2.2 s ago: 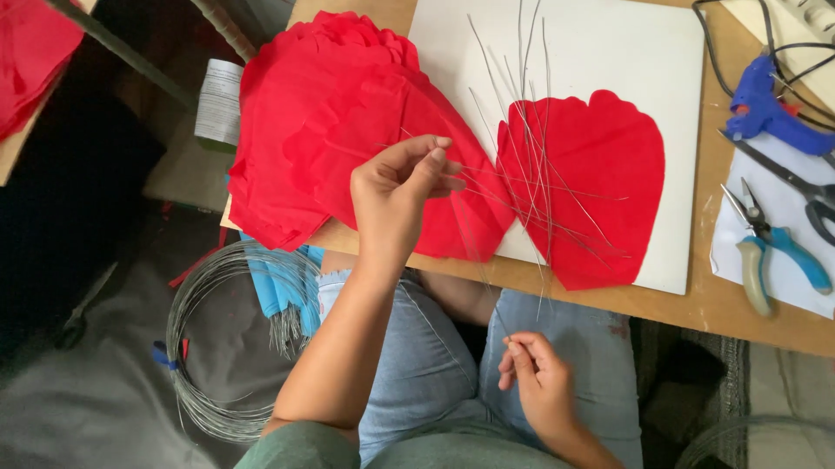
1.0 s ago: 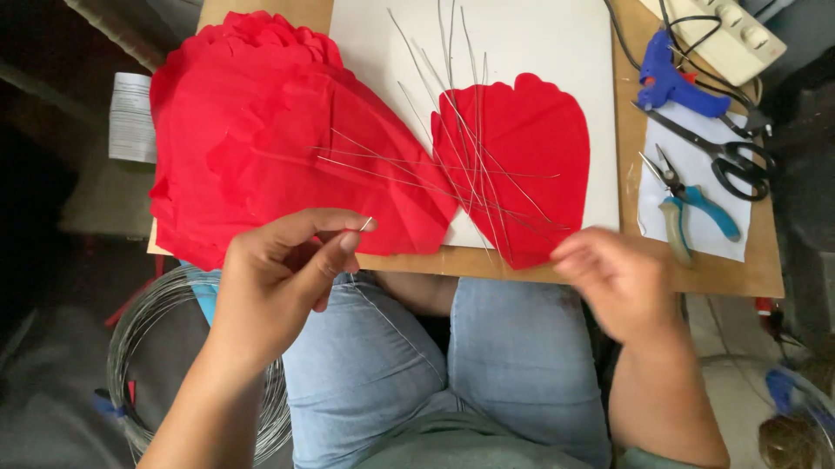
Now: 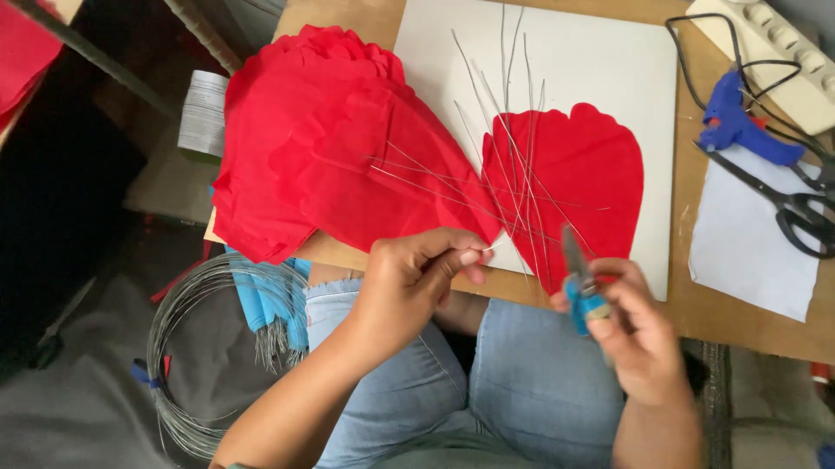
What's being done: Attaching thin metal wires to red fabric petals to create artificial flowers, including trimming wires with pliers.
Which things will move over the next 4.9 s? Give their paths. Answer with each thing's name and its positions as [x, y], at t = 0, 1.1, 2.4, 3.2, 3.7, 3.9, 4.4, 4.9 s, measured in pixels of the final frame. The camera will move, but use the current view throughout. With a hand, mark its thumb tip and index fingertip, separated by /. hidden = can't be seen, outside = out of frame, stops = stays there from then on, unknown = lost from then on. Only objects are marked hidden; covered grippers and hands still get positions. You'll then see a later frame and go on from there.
blue and beige needle-nose pliers: [583, 289] [539, 315] [527, 306] [538, 298] [542, 299] [537, 299] [539, 305] [562, 299]
bunch of thin metal wires: [472, 258] [382, 313] [477, 269] [489, 258] [489, 256] [490, 257] [489, 268] [491, 257]
left hand: [472, 253]/[488, 252] [484, 274]/[507, 282] [479, 270]/[494, 265] [482, 265]/[494, 263] [473, 263]/[491, 252] [478, 264]/[495, 254] [480, 273]/[494, 266] [484, 258]/[499, 261]
right hand: [595, 314]/[573, 296] [549, 341]/[543, 323] [540, 332]/[526, 314] [552, 326]/[537, 319] [551, 324]/[547, 322] [546, 327]/[542, 315] [541, 330]/[541, 327] [577, 324]/[571, 319]

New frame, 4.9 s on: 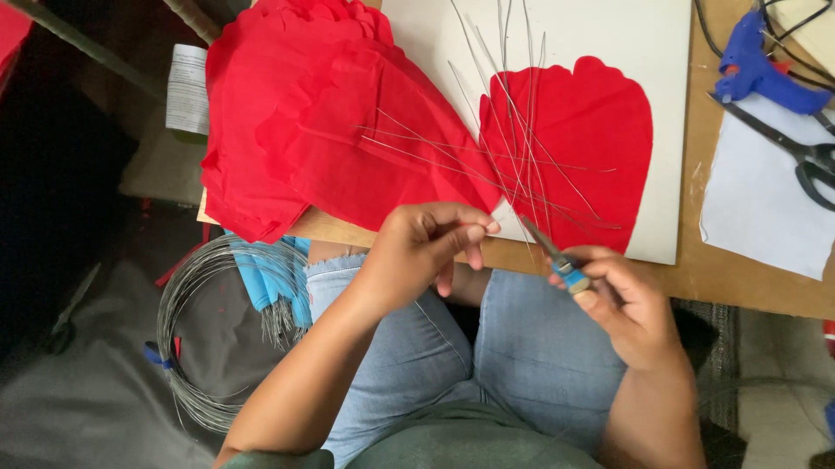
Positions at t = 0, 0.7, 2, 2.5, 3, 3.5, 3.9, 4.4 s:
blue and beige needle-nose pliers: [564, 267] [735, 199] [612, 273] [604, 282] [607, 287] [599, 287] [766, 200] [754, 205]
bunch of thin metal wires: [488, 227] [539, 170] [544, 239] [548, 246] [393, 302] [392, 296] [449, 164] [480, 214]
left hand: [480, 228]/[497, 230] [522, 175]/[542, 150] [527, 243]/[559, 230] [535, 257]/[563, 240] [516, 257]/[554, 249] [514, 251]/[549, 243] [446, 165]/[455, 164] [479, 186]/[492, 176]
right hand: [581, 293]/[574, 287] [738, 217]/[731, 226] [632, 307]/[624, 300] [621, 314]/[620, 300] [618, 314]/[629, 305] [610, 313]/[623, 300] [756, 215]/[785, 226] [598, 235]/[597, 225]

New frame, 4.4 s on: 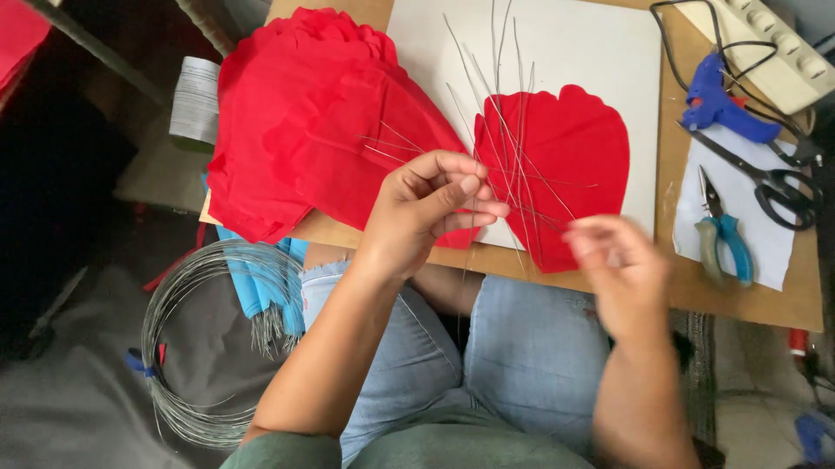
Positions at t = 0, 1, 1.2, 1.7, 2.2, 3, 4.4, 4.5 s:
bunch of thin metal wires: [472, 208] [474, 321] [434, 278] [419, 228] [534, 190] [467, 172] [460, 186] [457, 186]
left hand: [472, 182]/[483, 175] [463, 332]/[464, 325] [422, 292]/[427, 300] [426, 252]/[452, 243] [539, 195]/[562, 188] [464, 160]/[473, 138] [444, 159]/[463, 154] [441, 159]/[460, 153]
right hand: [577, 238]/[575, 229] [493, 319]/[485, 319] [583, 417]/[552, 301] [556, 338]/[557, 329] [533, 220]/[531, 222] [486, 218]/[485, 228] [471, 214]/[473, 219] [464, 215]/[470, 222]

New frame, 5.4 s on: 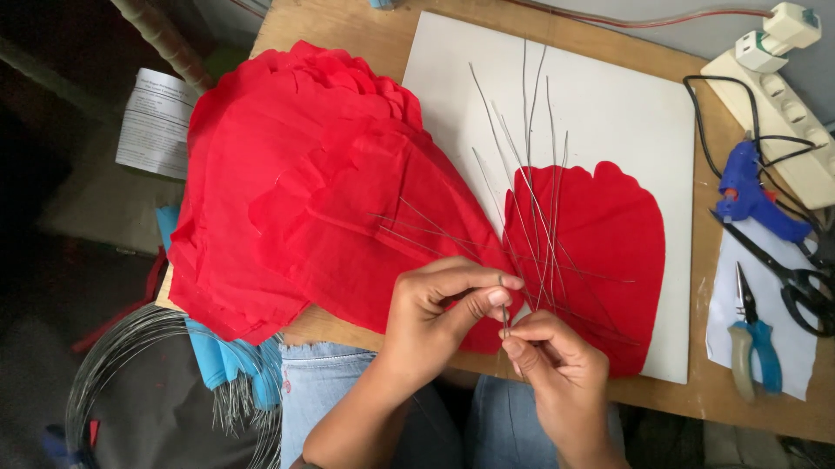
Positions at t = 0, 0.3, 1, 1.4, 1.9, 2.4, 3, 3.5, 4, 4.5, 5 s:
bunch of thin metal wires: [505, 318] [507, 316] [504, 295] [521, 297] [537, 315] [556, 344] [582, 344] [585, 363] [562, 339] [595, 348] [616, 357]
left hand: [506, 293]/[518, 283] [508, 293]/[520, 282] [499, 280]/[509, 270] [524, 279]/[529, 270] [558, 294]/[565, 286] [573, 309]/[581, 301] [577, 365]/[566, 337] [591, 396]/[578, 383] [584, 367]/[575, 355] [589, 372]/[582, 348] [616, 434]/[615, 420]
right hand: [508, 342]/[507, 342] [509, 338]/[508, 339] [505, 318]/[513, 313] [520, 317]/[528, 316] [529, 329]/[533, 321] [542, 354]/[547, 345] [589, 317]/[593, 303] [581, 335]/[593, 331] [574, 399]/[578, 397] [593, 390]/[598, 385] [613, 387]/[621, 375]

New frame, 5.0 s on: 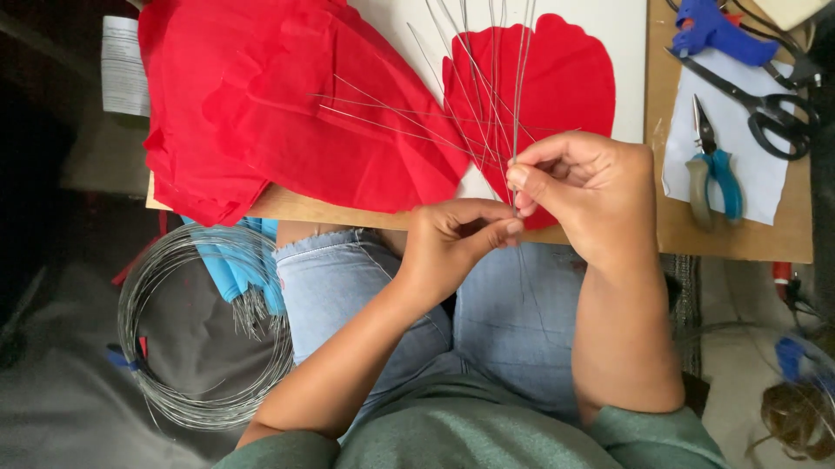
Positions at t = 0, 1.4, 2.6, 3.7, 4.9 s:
bunch of thin metal wires: [514, 150] [432, 145] [386, 294] [456, 266] [447, 277]
left hand: [527, 227]/[526, 215] [459, 174]/[455, 164] [467, 246]/[481, 244] [476, 265]/[490, 259] [448, 278]/[470, 270]
right hand: [509, 173]/[514, 161] [489, 236]/[489, 233] [501, 236]/[502, 236] [545, 68]/[535, 85] [506, 266]/[512, 274]

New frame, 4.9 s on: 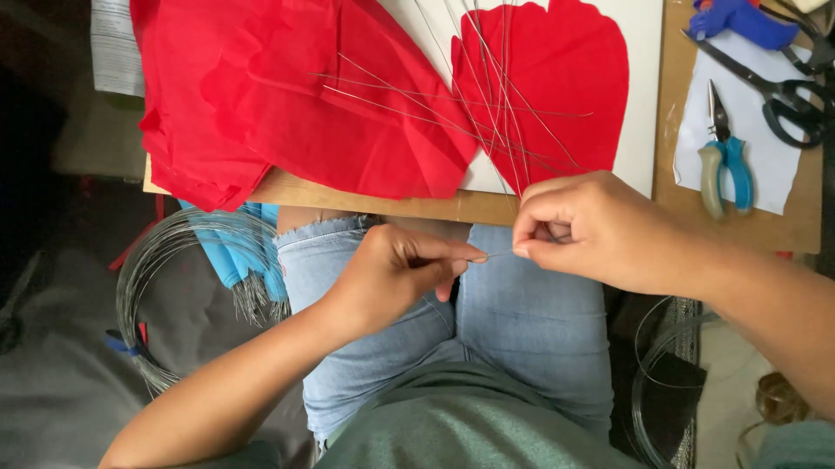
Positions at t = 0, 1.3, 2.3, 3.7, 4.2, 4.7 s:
blue and beige needle-nose pliers: [723, 142] [723, 142] hidden [599, 304] [630, 328] [634, 332]
bunch of thin metal wires: [459, 262] [477, 247] [496, 238] [576, 306] [604, 342] [607, 352]
left hand: [461, 263]/[483, 254] [483, 249]/[495, 242] [489, 238]/[508, 236] [560, 309]/[586, 309] [594, 341]/[620, 347] [591, 353]/[620, 354]
right hand: [521, 250]/[527, 258] [513, 225]/[514, 232] unknown

